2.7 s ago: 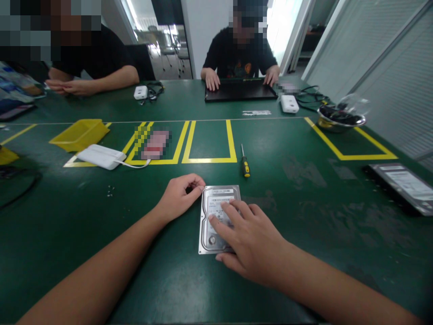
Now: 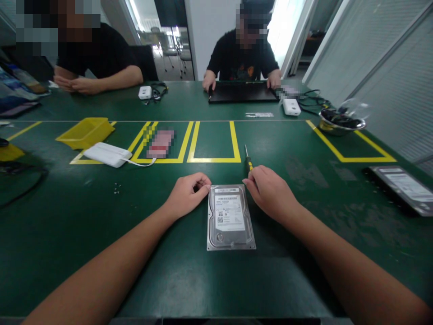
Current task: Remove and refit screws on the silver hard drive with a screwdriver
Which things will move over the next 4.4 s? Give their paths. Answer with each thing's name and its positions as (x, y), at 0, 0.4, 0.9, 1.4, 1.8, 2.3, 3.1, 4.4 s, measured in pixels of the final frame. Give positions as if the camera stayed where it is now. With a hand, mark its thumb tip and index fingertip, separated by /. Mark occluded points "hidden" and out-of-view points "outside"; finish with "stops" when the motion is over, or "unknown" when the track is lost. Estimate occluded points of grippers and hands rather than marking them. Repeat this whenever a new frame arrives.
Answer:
green and yellow screwdriver: (249, 165) (247, 157) (245, 153) (240, 147) (240, 160) (245, 163) (220, 160) (218, 165)
left hand: (210, 186)/(210, 188) (210, 186)/(210, 188) (210, 186)/(210, 188) (210, 186)/(210, 188) (210, 185)/(210, 188) (210, 186)/(210, 188) (209, 186)/(210, 188) (215, 208)/(214, 187)
right hand: (247, 179)/(250, 184) (243, 174)/(247, 165) (247, 157)/(242, 153) (232, 154)/(231, 151) (239, 154)/(233, 150) (249, 147)/(241, 148) (216, 147)/(217, 145) (212, 157)/(213, 151)

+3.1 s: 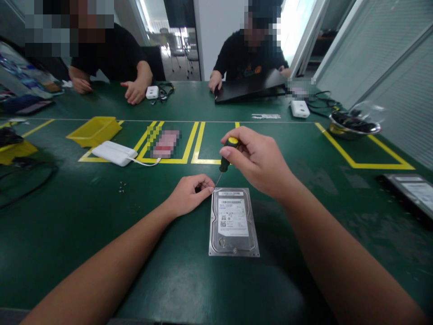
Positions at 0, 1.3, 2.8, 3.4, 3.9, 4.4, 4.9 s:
green and yellow screwdriver: (225, 163) (223, 169) (223, 172) stops
left hand: (213, 188)/(213, 190) (218, 211)/(218, 190) (216, 191)/(218, 191) stops
right hand: (221, 150)/(222, 148) (217, 160)/(218, 154) (221, 162)/(213, 150) (216, 165)/(211, 163) (224, 161)/(210, 158) stops

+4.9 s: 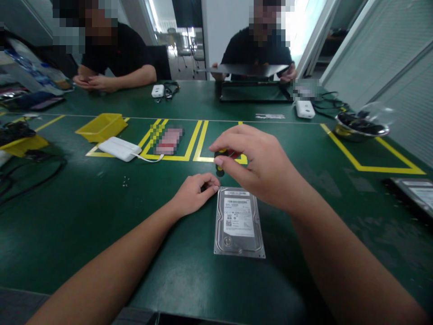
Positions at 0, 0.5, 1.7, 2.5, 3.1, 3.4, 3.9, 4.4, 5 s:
right hand: (221, 157)/(211, 155) (227, 154)/(210, 150) (229, 157)/(214, 155) (228, 155)/(212, 155) (226, 158)/(209, 155) (227, 158)/(210, 155) (229, 154)/(215, 151) (229, 153)/(213, 152) (222, 154)/(212, 148)

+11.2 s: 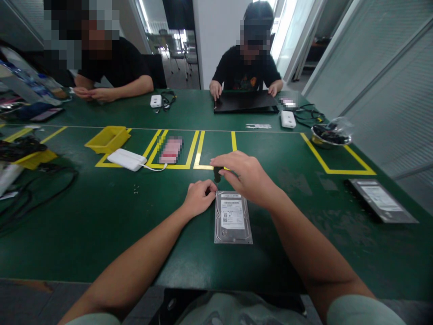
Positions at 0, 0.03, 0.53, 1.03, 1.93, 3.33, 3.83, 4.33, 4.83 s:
right hand: (222, 170)/(211, 169) (223, 171)/(211, 169) (222, 174)/(211, 172) (224, 172)/(210, 171) (223, 171)/(211, 170) (211, 173)/(214, 168) (216, 168)/(213, 166) (222, 168)/(212, 167) (219, 170)/(213, 171)

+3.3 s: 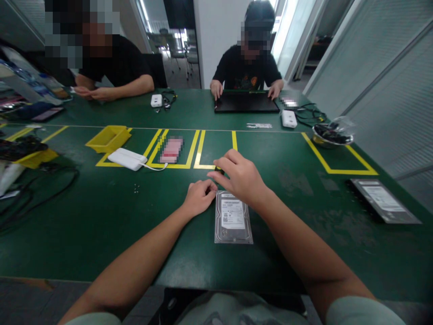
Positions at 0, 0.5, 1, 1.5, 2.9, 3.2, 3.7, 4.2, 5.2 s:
right hand: (211, 173)/(215, 168) (216, 167)/(213, 166) (222, 168)/(211, 167) (219, 170)/(213, 170) (219, 174)/(212, 173) (220, 171)/(214, 170) stops

